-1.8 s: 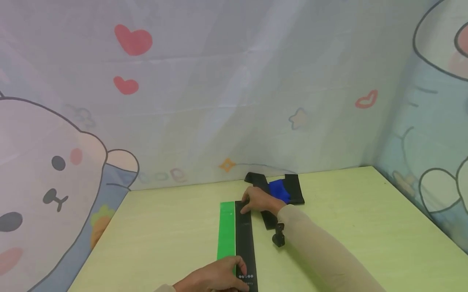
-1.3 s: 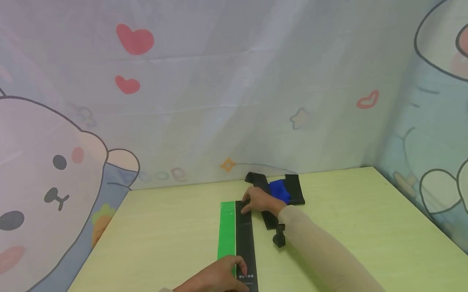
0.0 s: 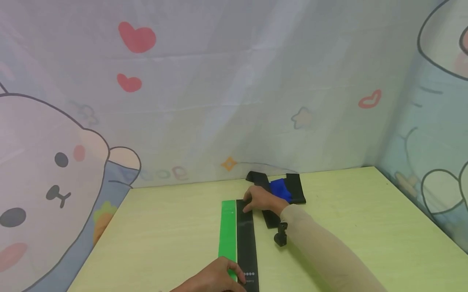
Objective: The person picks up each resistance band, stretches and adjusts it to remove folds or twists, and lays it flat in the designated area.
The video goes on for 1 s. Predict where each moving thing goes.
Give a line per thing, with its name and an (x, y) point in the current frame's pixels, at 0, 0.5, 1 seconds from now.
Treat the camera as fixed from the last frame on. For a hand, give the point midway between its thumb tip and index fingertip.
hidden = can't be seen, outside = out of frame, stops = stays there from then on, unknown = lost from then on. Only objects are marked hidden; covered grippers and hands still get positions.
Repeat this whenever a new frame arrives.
left hand: (243, 280) (242, 272) (246, 234)
right hand: (241, 203) (246, 196) (255, 182)

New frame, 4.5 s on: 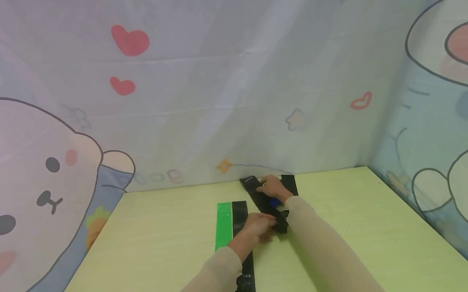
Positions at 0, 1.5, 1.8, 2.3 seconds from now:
black resistance band: (263, 202) (272, 200) (274, 200) (278, 206)
left hand: (272, 216) (268, 215) (270, 219) (276, 228)
right hand: (255, 185) (265, 171) (267, 168) (269, 169)

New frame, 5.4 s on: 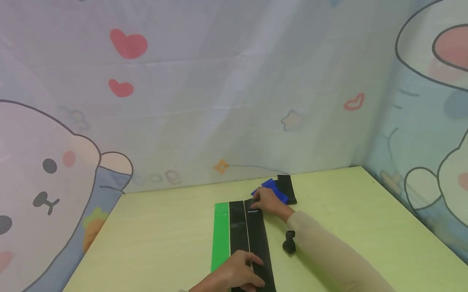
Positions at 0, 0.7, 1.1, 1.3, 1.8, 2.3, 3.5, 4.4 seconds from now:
left hand: (261, 267) (260, 269) (260, 269) (260, 269) (261, 269) (262, 268) (261, 269) (257, 223)
right hand: (250, 199) (250, 200) (250, 200) (250, 200) (251, 200) (251, 198) (252, 196) (267, 187)

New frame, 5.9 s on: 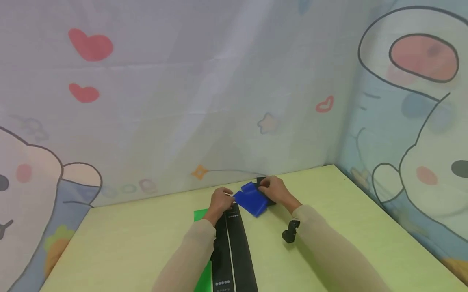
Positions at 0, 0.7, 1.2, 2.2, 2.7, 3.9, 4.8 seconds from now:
left hand: (233, 192) (232, 197) (235, 190) (233, 185) (233, 186) (244, 206) (255, 236)

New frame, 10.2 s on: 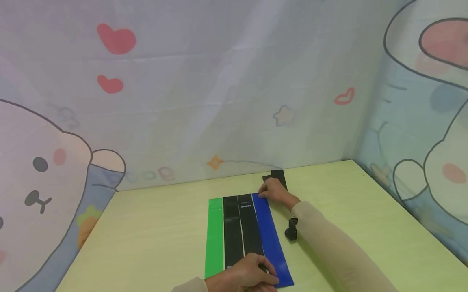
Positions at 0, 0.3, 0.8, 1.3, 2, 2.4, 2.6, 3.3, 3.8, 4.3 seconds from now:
left hand: (274, 272) (274, 269) (271, 248) (254, 204) (254, 182) (262, 179) (264, 179) (266, 183) (266, 182) (264, 179)
right hand: (256, 191) (257, 189) (260, 178) (270, 173) (285, 167) (284, 173) (283, 174) (280, 181) stops

